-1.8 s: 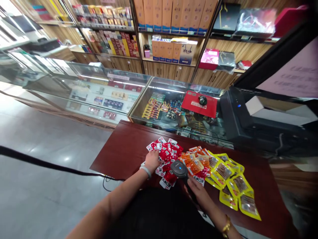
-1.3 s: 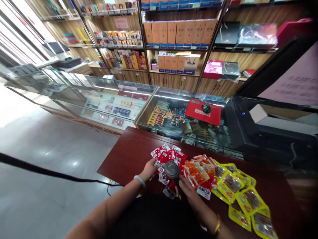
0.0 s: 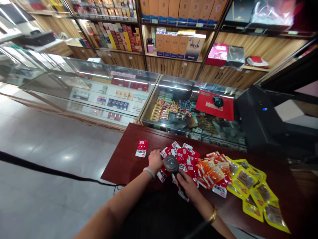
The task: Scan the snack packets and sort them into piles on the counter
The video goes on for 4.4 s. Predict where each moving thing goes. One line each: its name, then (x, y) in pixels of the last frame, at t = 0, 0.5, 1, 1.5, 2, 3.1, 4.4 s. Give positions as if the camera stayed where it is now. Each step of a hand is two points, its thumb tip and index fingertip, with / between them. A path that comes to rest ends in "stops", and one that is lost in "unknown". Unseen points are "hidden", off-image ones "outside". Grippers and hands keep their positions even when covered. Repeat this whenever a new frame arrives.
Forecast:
handheld barcode scanner: (171, 165) (175, 164) (173, 164) (162, 167) (168, 170) (172, 164) (161, 168)
red and white snack packet: (166, 153) (169, 151) (165, 149) (154, 150) (139, 144) stops
red and white snack packet: (162, 175) (162, 175) (162, 175) (162, 175) (162, 175) (159, 167) (150, 165)
left hand: (164, 157)/(161, 151) (168, 152)/(165, 149) (160, 151)/(161, 151) (148, 151)/(148, 150) (158, 156)/(156, 151) (155, 163)/(156, 164) (144, 166)/(144, 169)
right hand: (177, 174)/(174, 170) (180, 173)/(177, 169) (178, 174)/(175, 170) (170, 175)/(165, 174) (175, 179)/(172, 176) (177, 172)/(175, 175) (168, 176)/(164, 173)

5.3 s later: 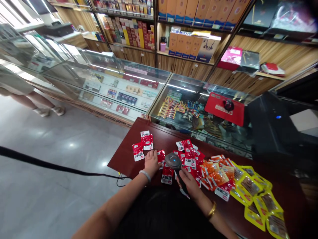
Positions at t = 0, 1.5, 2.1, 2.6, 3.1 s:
handheld barcode scanner: (173, 162) (168, 163) (180, 165) (171, 169) (168, 169)
red and white snack packet: (160, 157) (149, 156) stops
red and white snack packet: (167, 175) (167, 175) (169, 176) (163, 167) (156, 163)
left hand: (162, 164)/(158, 152) (150, 159)/(147, 153) (167, 175)/(167, 166) (161, 165)/(157, 165) (153, 162)/(150, 161)
right hand: (180, 171)/(175, 169) (175, 171)/(170, 169) (186, 174)/(181, 174) (179, 178)/(174, 175) (176, 179)/(171, 174)

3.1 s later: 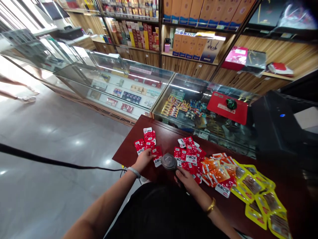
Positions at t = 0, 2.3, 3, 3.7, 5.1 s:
handheld barcode scanner: (169, 162) (197, 164) (187, 160) (175, 163) (193, 155)
red and white snack packet: (184, 143) (189, 140) (177, 145) (153, 149) (159, 149)
left hand: (155, 156)/(153, 155) (184, 140)/(180, 133) (177, 151)/(174, 148) (154, 151)/(152, 153) (180, 158)/(177, 154)
right hand: (176, 170)/(172, 167) (208, 175)/(199, 176) (194, 168)/(188, 169) (182, 170)/(178, 169) (198, 163)/(195, 169)

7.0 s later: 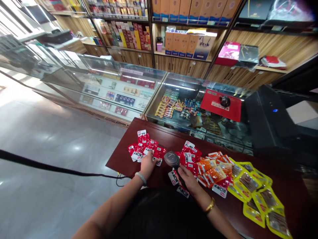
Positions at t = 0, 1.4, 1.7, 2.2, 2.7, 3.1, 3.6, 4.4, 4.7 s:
handheld barcode scanner: (172, 160) (187, 165) (182, 161) (175, 160) (180, 163) (182, 165) (174, 164) (190, 164) (188, 167)
red and white snack packet: hidden (175, 163) (173, 161) (154, 150) hidden hidden hidden hidden hidden
red and white snack packet: hidden (172, 179) (172, 179) (172, 179) (166, 182) (167, 166) (162, 161) hidden hidden
left hand: (157, 158)/(153, 155) (174, 164)/(173, 165) (173, 159)/(172, 162) (152, 152)/(152, 156) (165, 174)/(163, 166) (166, 171)/(162, 167) (162, 162)/(157, 161) (173, 170)/(170, 159) (170, 167)/(170, 162)
right hand: (178, 168)/(175, 170) (192, 174)/(190, 178) (188, 170)/(184, 172) (181, 169)/(178, 167) (185, 172)/(183, 174) (188, 174)/(185, 178) (181, 173)/(176, 170) (195, 174)/(193, 178) (193, 177)/(191, 181)

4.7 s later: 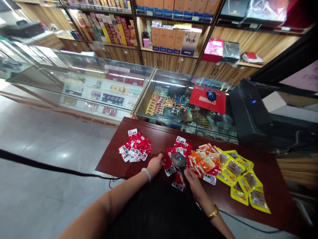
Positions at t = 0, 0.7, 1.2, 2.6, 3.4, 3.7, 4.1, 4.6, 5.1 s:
handheld barcode scanner: (179, 161) (164, 163) (177, 164) (180, 161) (186, 160) (186, 160) (179, 156) (177, 156) (188, 159)
red and white snack packet: (166, 162) (159, 150) (154, 142) hidden (155, 142) stops
red and white snack packet: hidden hidden (172, 153) (152, 138) (150, 135) stops
red and white snack packet: hidden hidden hidden hidden (179, 158) (177, 158) (167, 156) (143, 140) hidden
right hand: (184, 170)/(182, 175) (172, 171)/(168, 168) (184, 172)/(179, 172) (186, 170)/(182, 171) (192, 169)/(189, 171) (192, 169)/(188, 170) (185, 164)/(182, 166) (183, 163)/(179, 164) (193, 167)/(189, 168)

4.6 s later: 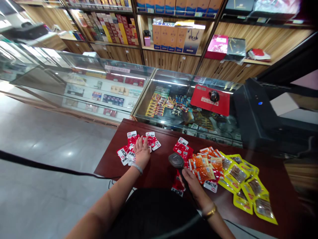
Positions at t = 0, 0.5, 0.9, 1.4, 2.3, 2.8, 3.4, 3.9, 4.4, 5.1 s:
handheld barcode scanner: (176, 161) (188, 164) (182, 164) (170, 165) (195, 172) (177, 166) (168, 166) (189, 170) (189, 166) (175, 166)
red and white snack packet: (182, 144) (182, 144) (172, 147) (151, 147) (148, 149) hidden hidden hidden hidden hidden
red and white snack packet: hidden hidden hidden hidden (184, 159) (166, 153) (143, 145) hidden hidden hidden
red and white snack packet: hidden hidden (185, 152) (185, 152) (185, 152) (185, 152) (185, 152) (185, 152) (176, 155) (148, 151)
left hand: (150, 148)/(148, 139) (182, 147)/(177, 141) (172, 149)/(169, 146) (150, 149)/(146, 147) (186, 156)/(184, 153) (163, 150)/(164, 152) (141, 146)/(139, 144) (185, 153)/(180, 146) (176, 159)/(173, 154) (149, 159)/(146, 155)
right hand: (182, 170)/(179, 169) (193, 174)/(189, 174) (189, 173)/(184, 174) (177, 173)/(173, 171) (201, 183)/(195, 184) (184, 175)/(179, 173) (174, 176)/(170, 173) (196, 181)/(191, 180) (195, 177)/(190, 178) (182, 175)/(178, 175)

